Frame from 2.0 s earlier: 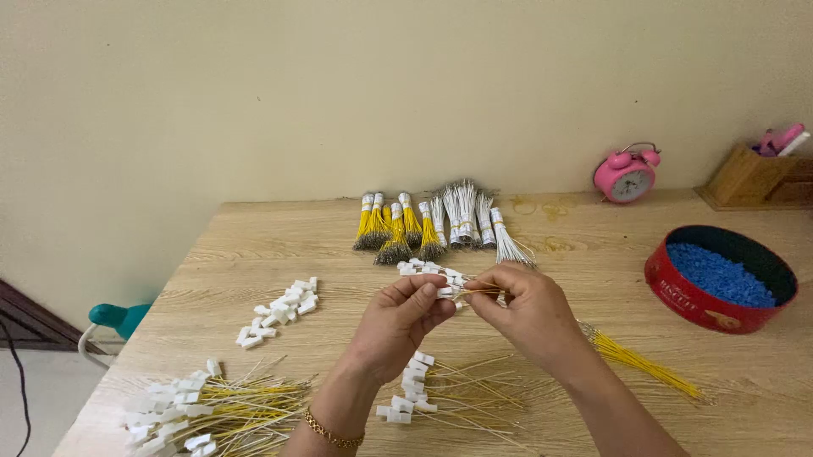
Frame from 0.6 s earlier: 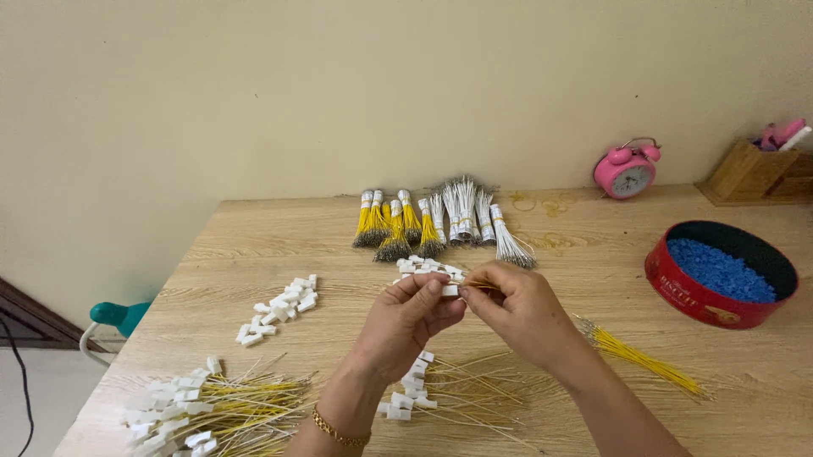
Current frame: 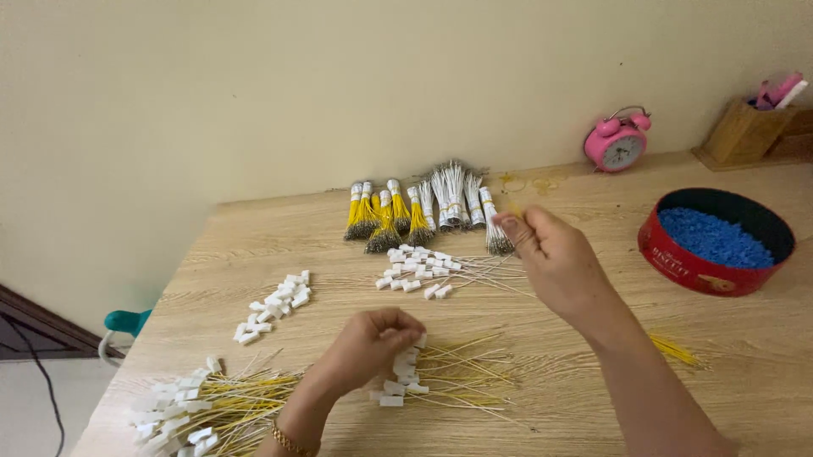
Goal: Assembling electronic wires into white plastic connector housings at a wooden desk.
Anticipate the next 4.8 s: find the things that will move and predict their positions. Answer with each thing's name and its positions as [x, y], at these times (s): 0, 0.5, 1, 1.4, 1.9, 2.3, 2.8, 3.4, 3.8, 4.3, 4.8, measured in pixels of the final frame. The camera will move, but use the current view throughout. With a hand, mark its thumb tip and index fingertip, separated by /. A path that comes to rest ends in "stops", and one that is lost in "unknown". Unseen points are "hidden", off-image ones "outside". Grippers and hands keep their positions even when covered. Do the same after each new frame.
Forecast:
white connector housing with white wire: hidden hidden hidden [403, 265] [424, 277] [430, 282] [442, 276] [463, 252] [471, 248] [436, 274] [437, 281]
few yellow wires: [512, 213] [476, 251] [476, 264] [469, 261] [460, 275] [462, 277] [469, 272] [482, 252] [490, 251] [453, 272] [460, 279]
left hand: [417, 335]/[420, 337] [427, 284]/[424, 267] [428, 285]/[425, 279] [417, 265]/[414, 255] [419, 277]/[427, 267] [418, 281]/[429, 272] [424, 275]/[438, 268] [460, 255]/[463, 247] [465, 251]/[469, 244] [426, 271]/[435, 267] [425, 279]/[433, 274]
right hand: [503, 220]/[501, 234] [477, 262]/[472, 249] [466, 270]/[466, 267] [466, 269]/[460, 266] [454, 281]/[452, 273] [455, 286]/[457, 281] [467, 282]/[466, 270] [480, 258]/[481, 254] [485, 258]/[490, 255] [451, 278]/[457, 273] [450, 281]/[457, 278]

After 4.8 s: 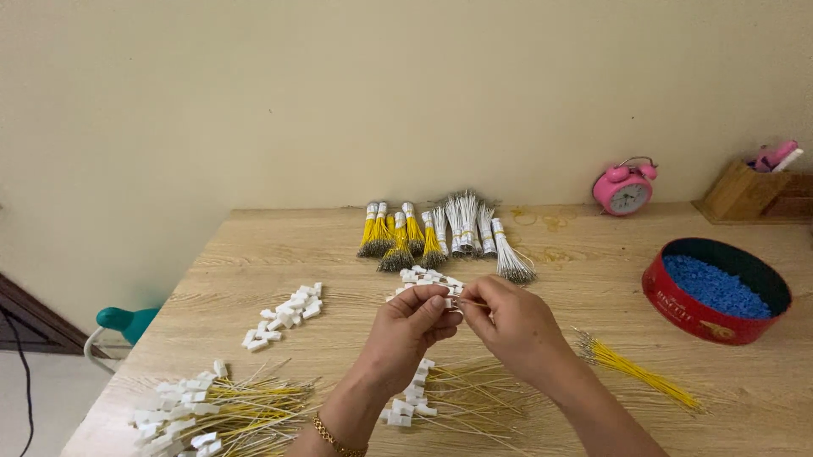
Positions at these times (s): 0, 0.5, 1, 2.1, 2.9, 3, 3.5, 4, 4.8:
left hand: [437, 298]/[445, 295] [438, 298]/[446, 295] [432, 296]/[441, 294] [441, 304]/[449, 304] [519, 423]/[529, 381] [535, 446]/[539, 398] [410, 314]/[412, 311] [446, 344]/[438, 341] outside
right hand: [464, 303]/[470, 301] [465, 305]/[468, 302] [464, 305]/[469, 300] [465, 318]/[472, 309] [502, 278]/[491, 274] [507, 277]/[493, 274] [504, 279]/[491, 275] [498, 289]/[484, 286] [516, 287]/[512, 283]

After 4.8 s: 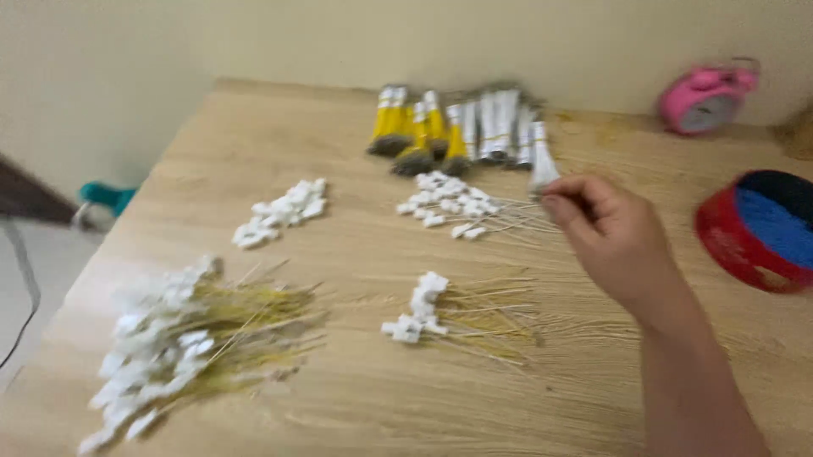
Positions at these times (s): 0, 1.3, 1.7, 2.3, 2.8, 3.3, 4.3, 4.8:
white connector housing with white wire: hidden [437, 239] [439, 251] [449, 263] [462, 286] [446, 322] hidden hidden
few yellow wires: hidden [484, 241] [487, 248] [490, 266] [490, 287] hidden hidden hidden
small bunch of yellow wires: hidden hidden hidden hidden hidden hidden [559, 228] [511, 245]
left hand: [562, 420]/[493, 400] [430, 244]/[442, 233] [428, 254]/[442, 242] [437, 263]/[448, 253] [450, 287]/[459, 281] [441, 327]/[449, 310] [478, 249]/[473, 232] [447, 248]/[454, 240]
right hand: [547, 199]/[542, 194] [473, 248]/[480, 242] [473, 253]/[481, 250] [479, 272]/[484, 270] [490, 289]/[495, 285] [645, 307]/[659, 310] [550, 238]/[546, 233] [495, 251]/[494, 254]

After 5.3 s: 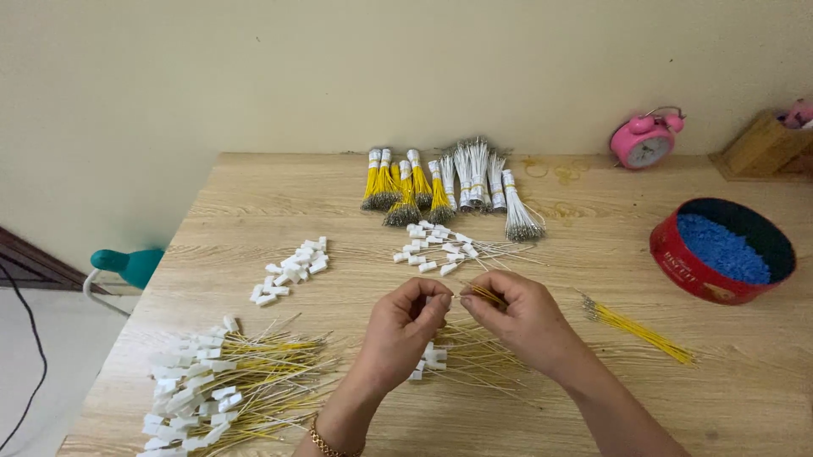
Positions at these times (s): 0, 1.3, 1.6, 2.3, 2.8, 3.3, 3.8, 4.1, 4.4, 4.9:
white connector housing with white wire: [445, 300] [449, 318] [438, 321] hidden hidden hidden hidden hidden hidden hidden
white connector housing with white wire: hidden hidden hidden hidden hidden hidden [444, 274] [438, 295] [436, 301] [436, 304]
small bunch of yellow wires: [484, 294] [471, 309] [493, 290] [533, 264] [534, 269] [526, 274] [496, 278] [482, 292] [481, 301] [480, 300]
left hand: [446, 298]/[450, 302] [438, 311]/[450, 306] [433, 313]/[436, 308] [449, 251]/[464, 243] [449, 253]/[454, 247] [449, 258]/[450, 251] [444, 281]/[448, 270] [436, 302]/[442, 285] [433, 308]/[442, 290] [435, 308]/[443, 293]
right hand: [466, 303]/[467, 302] [462, 319]/[470, 317] [490, 292]/[479, 291] [533, 273]/[526, 267] [519, 278]/[516, 276] [512, 278]/[508, 276] [485, 285]/[490, 279] [470, 301]/[476, 296] [466, 311]/[473, 306] [468, 307]/[474, 306]

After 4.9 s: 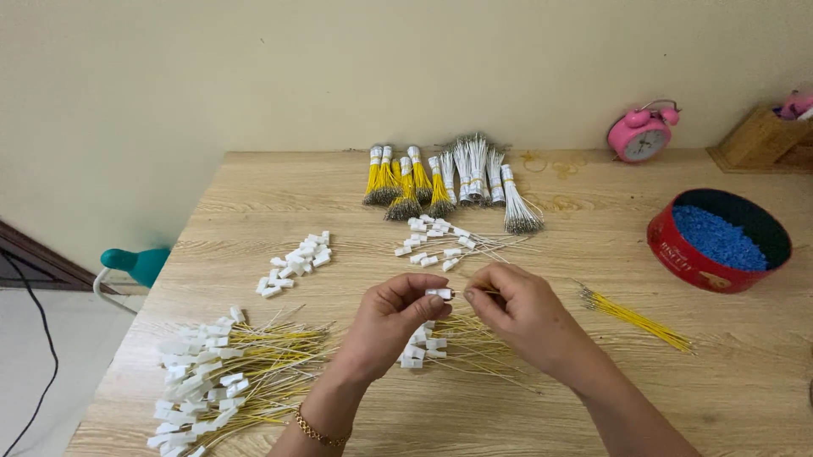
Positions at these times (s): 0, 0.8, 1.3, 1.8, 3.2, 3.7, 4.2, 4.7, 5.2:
white connector housing with white wire: [438, 294] [432, 322] hidden hidden hidden hidden hidden hidden hidden
white connector housing with white wire: hidden hidden hidden [453, 248] [437, 296] [441, 299] [449, 312] hidden hidden
small bunch of yellow wires: [480, 289] [486, 292] [520, 267] [506, 267] [473, 294] [482, 297] [468, 306] [538, 256] [518, 267]
left hand: [437, 298]/[444, 283] [439, 326]/[443, 316] [459, 248]/[465, 245] [461, 247]/[459, 241] [422, 289]/[437, 285] [429, 291]/[441, 289] [438, 305]/[450, 304] [436, 273]/[434, 267] [447, 248]/[446, 243]
right hand: [469, 295]/[474, 295] [479, 283]/[475, 295] [515, 269]/[514, 271] [500, 272]/[495, 270] [464, 298]/[464, 291] [470, 300]/[471, 304] [460, 310]/[465, 306] [532, 255]/[532, 253] [511, 276]/[512, 274]

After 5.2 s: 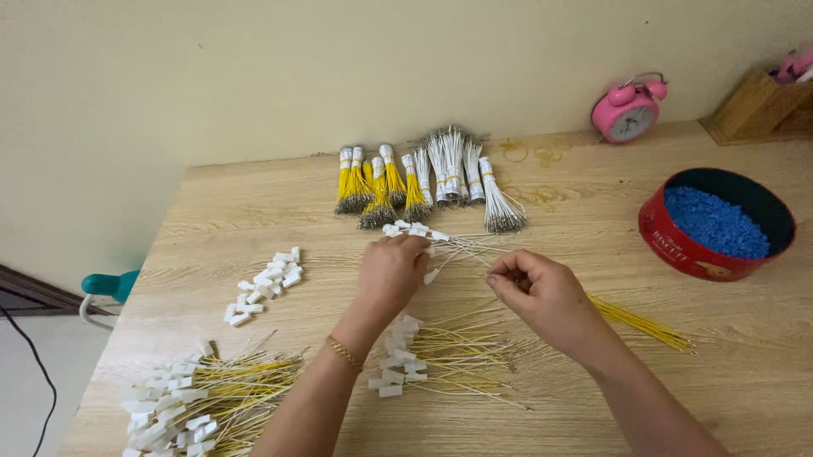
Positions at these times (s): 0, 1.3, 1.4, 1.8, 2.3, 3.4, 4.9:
white connector housing with white wire: hidden [435, 272] [435, 272] [435, 272] [435, 272] hidden [422, 308]
small bunch of yellow wires: [498, 270] [436, 316] [441, 312] [447, 311] hidden hidden hidden
loose bundle of yellow wires: [635, 321] [635, 321] [635, 321] [635, 321] [627, 309] [546, 269] [455, 310]
left hand: [426, 253]/[425, 247] [400, 305]/[415, 300] [400, 307]/[415, 301] [411, 307]/[425, 303] [421, 335]/[428, 319] [433, 277]/[419, 271] [417, 315]/[420, 310]
right hand: [491, 281]/[493, 278] [438, 324]/[436, 315] [440, 318]/[437, 312] [440, 315]/[447, 309] [612, 322]/[631, 297] [536, 281]/[537, 289] [436, 313]/[442, 315]

